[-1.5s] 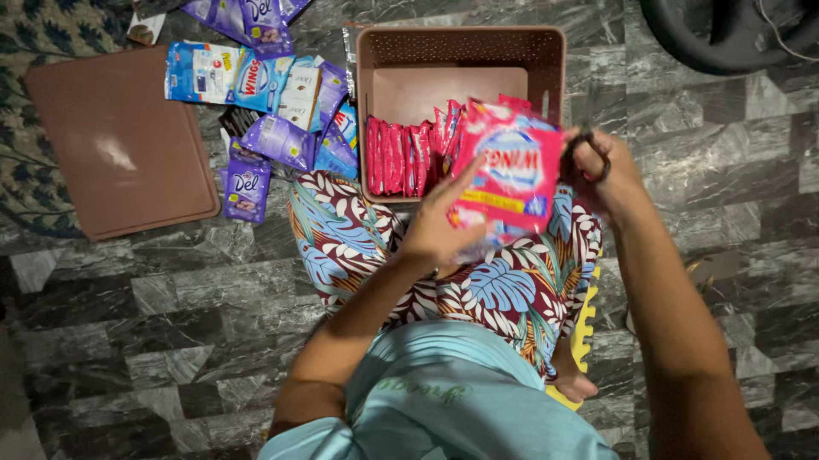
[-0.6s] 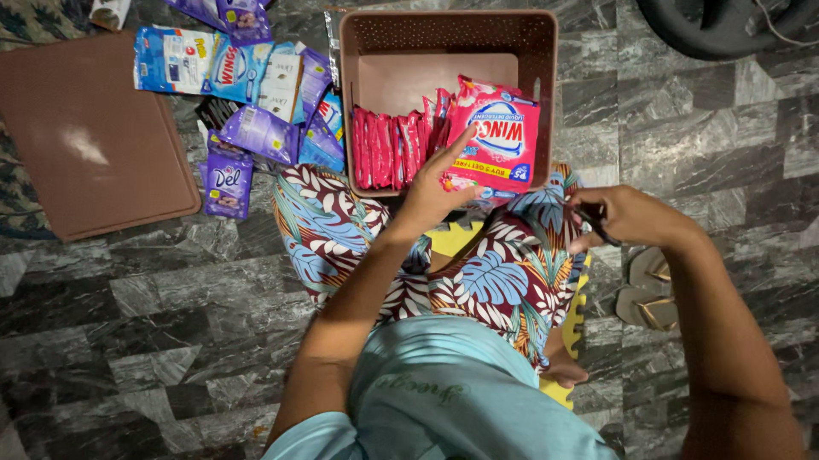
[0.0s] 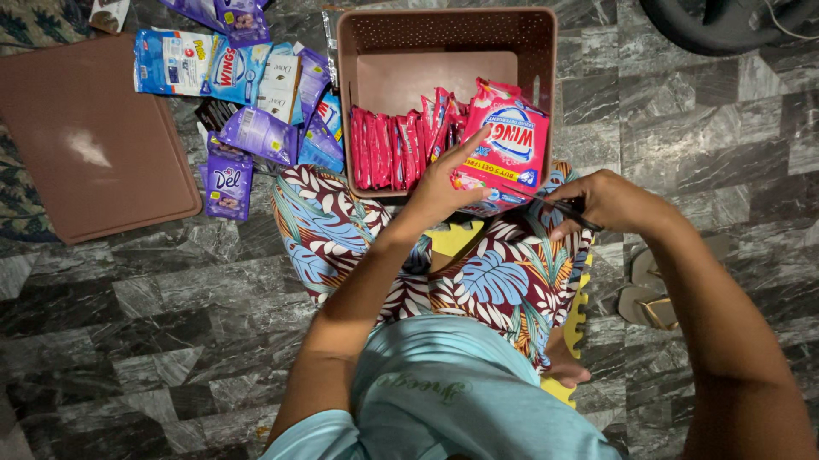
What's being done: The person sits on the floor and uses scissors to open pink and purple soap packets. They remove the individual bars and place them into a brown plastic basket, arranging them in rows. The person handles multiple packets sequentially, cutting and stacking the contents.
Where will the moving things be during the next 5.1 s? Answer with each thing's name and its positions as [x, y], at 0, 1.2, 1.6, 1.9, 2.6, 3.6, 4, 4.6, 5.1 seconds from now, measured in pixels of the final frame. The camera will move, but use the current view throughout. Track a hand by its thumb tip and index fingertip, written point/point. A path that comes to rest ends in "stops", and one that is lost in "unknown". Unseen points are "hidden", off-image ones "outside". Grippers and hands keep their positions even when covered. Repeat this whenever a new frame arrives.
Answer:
black-handled scissors: [561, 207] [541, 213] [539, 216] [542, 219] [529, 224] [560, 144] [581, 123] [580, 228] [549, 214]
pink Wings sachet: [504, 143] [511, 161] [505, 167] [502, 170] [506, 171] [506, 98] stops
pink Wings sachet: [493, 202] [504, 213] [499, 216] [501, 218] [501, 227] [515, 186] [525, 176] [503, 135] [504, 143]
left hand: [488, 195]/[485, 124] [500, 212]/[503, 143] [491, 208]/[498, 149] [494, 213]/[505, 155] [503, 231]/[520, 171] [479, 216]/[481, 142] [481, 227]/[499, 174] [474, 197]/[476, 130] [474, 204]/[482, 137]
right hand: [556, 240]/[541, 207] [537, 245]/[544, 220] [539, 251]/[545, 221] [533, 253]/[541, 222] [527, 262]/[531, 231] [540, 174]/[552, 171] [561, 145]/[565, 143] [571, 263]/[567, 238] [551, 251]/[559, 226]

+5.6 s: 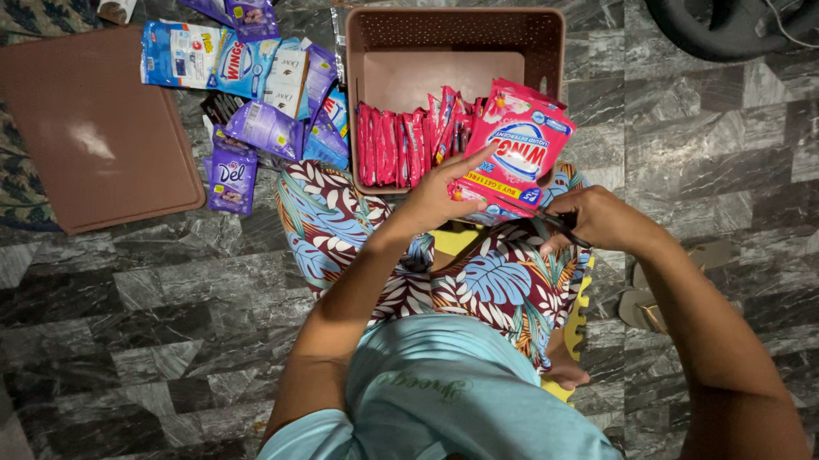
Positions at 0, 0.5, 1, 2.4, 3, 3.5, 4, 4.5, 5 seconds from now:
black-handled scissors: [550, 222] [543, 222] [541, 223] [529, 230] [522, 226] [513, 214] [556, 165] [575, 151] [599, 133]
pink Wings sachet: [514, 153] [516, 157] [511, 164] [502, 172] [509, 172] [505, 165] [512, 127] stops
pink Wings sachet: [490, 213] [492, 214] [490, 218] [490, 228] [487, 239] [488, 230] [505, 197] [506, 181] [526, 195]
left hand: [482, 211]/[494, 145] [485, 214]/[497, 147] [487, 208]/[494, 147] [494, 224]/[506, 156] [499, 229]/[514, 168] [495, 221]/[509, 153] [483, 217]/[489, 166] [484, 197]/[480, 144] [483, 184]/[493, 189]
right hand: [548, 257]/[552, 225] [538, 256]/[544, 220] [534, 258]/[550, 225] [520, 264]/[535, 229] [514, 267]/[535, 233] [505, 247]/[540, 221] [539, 189]/[545, 185] [543, 165]/[555, 161] [567, 166]/[573, 159]

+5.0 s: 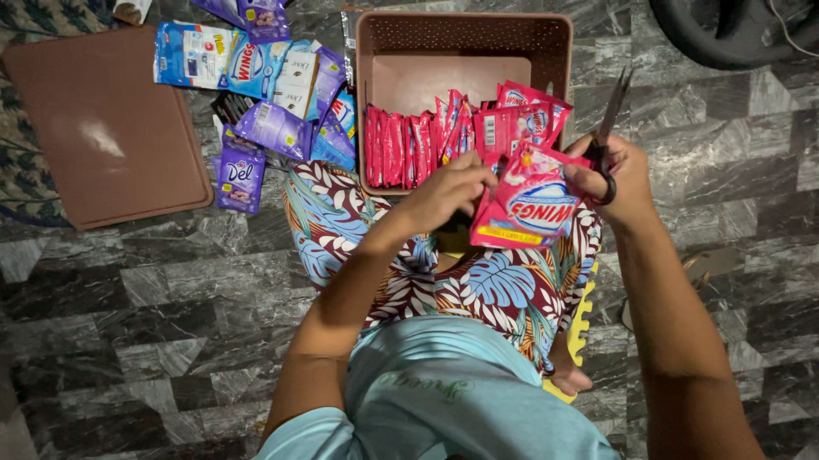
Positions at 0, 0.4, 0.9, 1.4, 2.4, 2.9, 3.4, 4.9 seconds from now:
black-handled scissors: [603, 138] [620, 132] [624, 119] [600, 237] [563, 228] [553, 228] [554, 233] [533, 236]
pink Wings sachet: [530, 198] [554, 167] [528, 156] [493, 147] [494, 158] [500, 168] [499, 170] [511, 188]
pink Wings sachet: hidden hidden [483, 232] [479, 216] [482, 218] [496, 224] [498, 225] [498, 237]
left hand: [487, 187]/[497, 192] [496, 218]/[493, 150] [491, 216]/[502, 156] [478, 199]/[480, 139] [481, 209]/[484, 147] [490, 215]/[497, 155] [488, 214]/[495, 154] [503, 235]/[515, 177]
right hand: [570, 170]/[576, 163] [591, 157]/[597, 158] [587, 130]/[592, 131] [586, 269]/[577, 249] [558, 261]/[560, 236] [544, 261]/[560, 230] [546, 265]/[560, 233] [527, 274]/[541, 240]

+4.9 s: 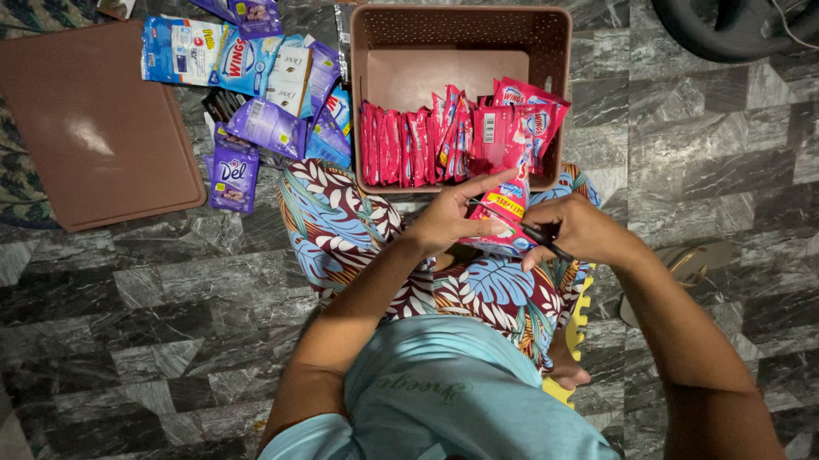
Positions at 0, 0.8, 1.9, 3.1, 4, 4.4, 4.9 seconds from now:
black-handled scissors: [531, 234] [518, 229] [580, 136] [585, 140] stops
pink Wings sachet: [496, 235] [492, 248] [465, 189] [502, 127] [607, 119] [509, 115] [560, 123]
left hand: [501, 233]/[513, 173] [491, 234]/[505, 179] [458, 165]/[462, 158] [459, 104]/[458, 87] [490, 142]/[486, 108] [488, 125]/[505, 120] [502, 101]/[489, 62]
right hand: [525, 272]/[540, 237] [512, 266]/[517, 236] [559, 150]/[583, 139] [514, 129]/[523, 112] [623, 126]/[640, 112] [497, 151]/[530, 116] [564, 145]/[589, 111]

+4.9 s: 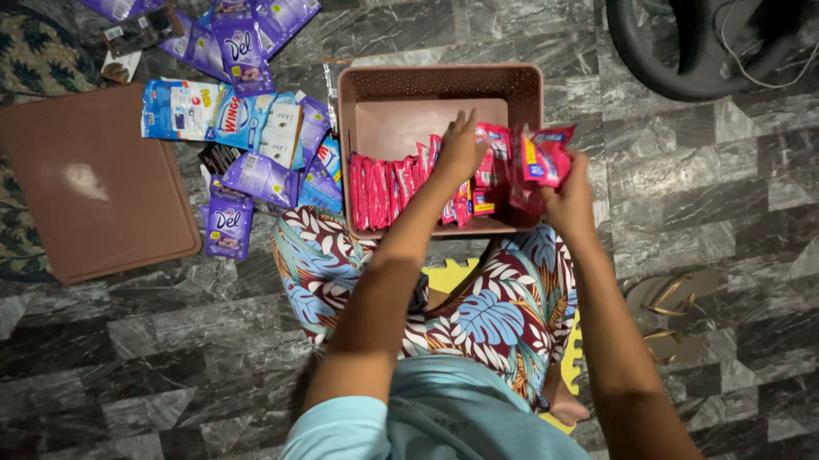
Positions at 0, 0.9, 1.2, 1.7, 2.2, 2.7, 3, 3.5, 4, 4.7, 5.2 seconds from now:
pink Wings sachet: [540, 166] [510, 185] [498, 185] [514, 187] [496, 183] [492, 194] [492, 202] [502, 200] [479, 223] stops
blue Wings sachet: [241, 119] [241, 119] [241, 119] [241, 119] [241, 119] [241, 119] [241, 119] [241, 119] [241, 119] [307, 130] [408, 160]
left hand: [485, 146]/[471, 111] [497, 123]/[472, 146] [479, 122]/[475, 131] [527, 173]/[520, 170] [496, 192]/[501, 175] [507, 178]/[508, 169] [500, 181]/[488, 173] [476, 167]/[473, 147] [273, 149]/[265, 135] [283, 153]/[282, 145] [316, 165]/[318, 150]
right hand: [545, 186]/[565, 154] [491, 206]/[507, 170] [476, 205]/[504, 169] [483, 197]/[516, 219] [492, 204]/[512, 176] [481, 206]/[510, 180] [483, 208]/[501, 170] [494, 195]/[522, 159] [474, 186]/[480, 158] [393, 190]/[390, 160] [411, 180]/[412, 169]

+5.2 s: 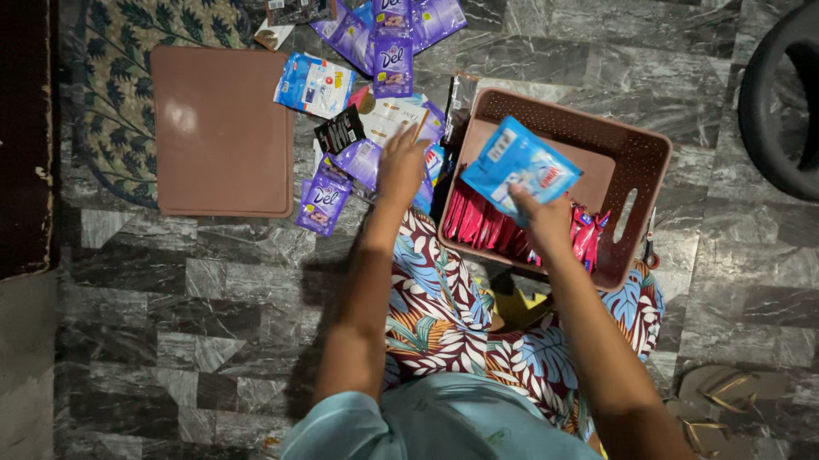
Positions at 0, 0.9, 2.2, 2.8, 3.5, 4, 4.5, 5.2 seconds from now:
blue Wings sachet: [518, 170] [643, 197] [598, 229] [602, 237] hidden hidden [586, 221] [588, 235]
blue Wings sachet: [433, 166] hidden hidden [419, 135] [474, 190] [659, 227] [595, 229] [597, 233]
purple Del sachet strip: [362, 162] [397, 173] [379, 169] [392, 159] stops
white Dove sachet strip: [390, 120] [357, 125] stops
left hand: [421, 154]/[426, 142] [389, 146]/[381, 147] [441, 162]/[445, 161] [404, 122]/[404, 119] [466, 140]/[481, 144] [599, 240]/[603, 234] [575, 245]/[592, 229] [581, 250]/[602, 203]
right hand: [514, 189]/[517, 180] [629, 213]/[632, 212] [586, 252]/[587, 237] [594, 254]/[603, 234] [542, 243]/[573, 199] [646, 263]/[671, 228] [580, 248]/[600, 224] [592, 244]/[605, 212]

